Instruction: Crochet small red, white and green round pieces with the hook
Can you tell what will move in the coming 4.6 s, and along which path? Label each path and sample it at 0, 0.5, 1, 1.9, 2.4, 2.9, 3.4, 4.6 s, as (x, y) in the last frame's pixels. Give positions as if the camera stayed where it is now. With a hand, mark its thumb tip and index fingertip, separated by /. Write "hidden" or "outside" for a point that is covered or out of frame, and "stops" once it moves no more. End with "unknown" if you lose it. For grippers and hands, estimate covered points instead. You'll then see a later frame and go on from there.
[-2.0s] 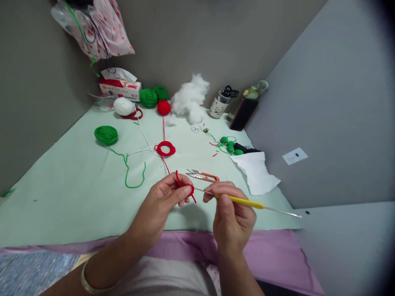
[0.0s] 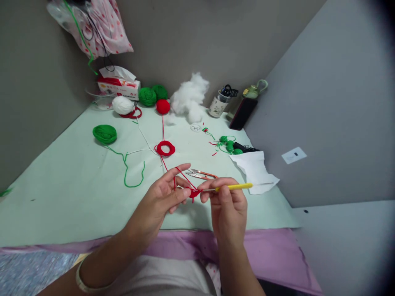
yellow-handled crochet hook: (236, 187) (244, 210) (222, 223) (240, 190) (234, 187) (242, 197) (241, 212) (237, 227)
left hand: (197, 186)/(191, 164) (196, 185)/(196, 171) (196, 183)/(196, 171) (195, 182)/(196, 171) (197, 185)/(194, 168) (195, 185)/(194, 169) (191, 189)/(194, 174) (190, 189)/(194, 174)
right hand: (221, 185)/(211, 188) (211, 197)/(204, 190) (203, 197)/(196, 189) (219, 185)/(210, 186) (218, 181)/(210, 183) (218, 190)/(211, 189) (211, 198)/(203, 195) (207, 205)/(200, 199)

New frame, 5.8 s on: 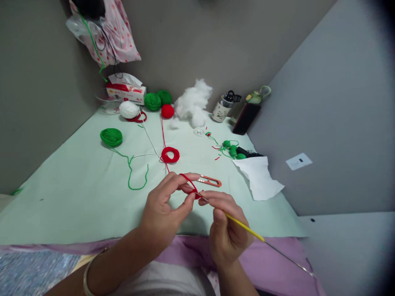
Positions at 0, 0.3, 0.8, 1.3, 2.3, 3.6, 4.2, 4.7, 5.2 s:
yellow-handled crochet hook: (246, 227) (243, 224) (245, 211) (247, 213) (247, 222) (236, 210) (237, 193) (234, 207) (222, 196)
small red crochet piece: (197, 196) (197, 196) (199, 198) (200, 197) (198, 198) (197, 198) (197, 203) (203, 201) (196, 198)
left hand: (193, 192)/(199, 179) (193, 192)/(199, 178) (195, 196)/(196, 175) (196, 197)/(196, 174) (196, 196)/(197, 176) (202, 193)/(202, 175) (206, 201)/(207, 179) (205, 195)/(201, 176) (200, 189)/(194, 191)
right hand: (216, 208)/(208, 203) (215, 205)/(207, 202) (223, 200)/(215, 200) (223, 202)/(216, 200) (219, 207)/(209, 205) (209, 198)/(203, 197) (228, 189)/(219, 194) (208, 197)/(205, 196) (202, 192)/(198, 191)

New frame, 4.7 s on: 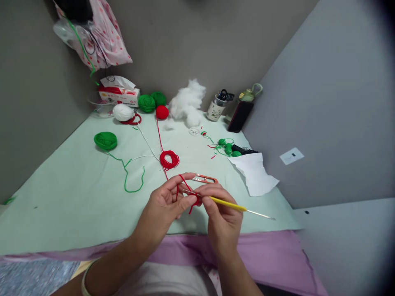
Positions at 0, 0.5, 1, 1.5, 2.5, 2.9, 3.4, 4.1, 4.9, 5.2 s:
yellow-handled crochet hook: (228, 204) (216, 194) (210, 169) (191, 158) (180, 173) stops
small red crochet piece: (197, 200) (191, 198) (185, 170) (171, 154) (176, 157) (175, 154) (171, 163) (168, 157) (174, 163) (173, 162)
left hand: (199, 194)/(196, 176) (194, 189)/(189, 190) (191, 163)/(184, 168) (175, 146)/(169, 150) (177, 165)/(173, 162) (176, 160)/(173, 159) (173, 169)/(171, 165) (166, 157)/(163, 158) (173, 165)/(171, 167) (169, 164)/(171, 165)
right hand: (203, 196)/(199, 195) (196, 191)/(192, 191) (181, 174)/(186, 164) (180, 159)/(180, 165) (183, 157)/(186, 160) (180, 148)/(182, 154) (177, 157)/(182, 163) (181, 153)/(181, 158) (176, 164)/(175, 170) (176, 165)/(175, 169)

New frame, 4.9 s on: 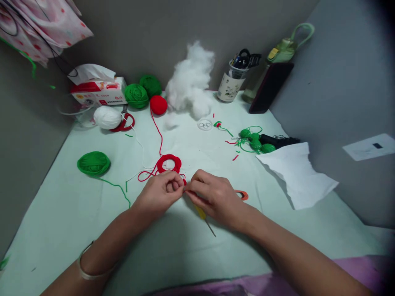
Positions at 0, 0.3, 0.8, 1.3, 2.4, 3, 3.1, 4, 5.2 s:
left hand: (184, 187)/(181, 189) (178, 184)/(181, 185) (178, 180)/(183, 181) (178, 180)/(179, 185) (179, 183)/(181, 186) (183, 183)/(184, 187) stops
right hand: (188, 191)/(188, 196) (188, 185)/(187, 190) (190, 180)/(187, 184) (187, 179)/(182, 183) (188, 185)/(183, 185) (190, 183)/(187, 187) (190, 184)/(189, 187) (193, 181)/(191, 185) (184, 188)/(186, 186)

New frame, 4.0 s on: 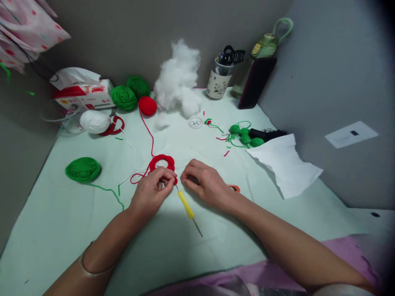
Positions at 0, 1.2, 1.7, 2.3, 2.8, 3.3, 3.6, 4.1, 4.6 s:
left hand: (172, 180)/(172, 183) (175, 181)/(176, 184) (173, 182)/(176, 185) (170, 179)/(170, 183) (171, 181)/(174, 183) (164, 174)/(164, 176) (159, 168)/(158, 174) (173, 182)/(173, 179) (173, 181)/(175, 181)
right hand: (185, 179)/(183, 183) (176, 187)/(179, 185) (181, 183)/(177, 188) (184, 184)/(183, 189) (180, 175)/(174, 174) (176, 187)/(172, 187) (175, 187)/(173, 187) (179, 177)/(171, 179) (182, 174)/(176, 177)

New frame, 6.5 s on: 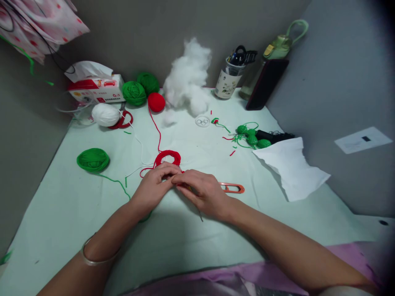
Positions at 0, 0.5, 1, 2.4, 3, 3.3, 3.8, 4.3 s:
right hand: (179, 186)/(171, 186) (179, 189)/(170, 188) (188, 174)/(180, 169) (185, 179)/(185, 181) (193, 174)/(193, 179) (182, 181)/(185, 178) (188, 177)/(186, 180) (191, 177)/(190, 182)

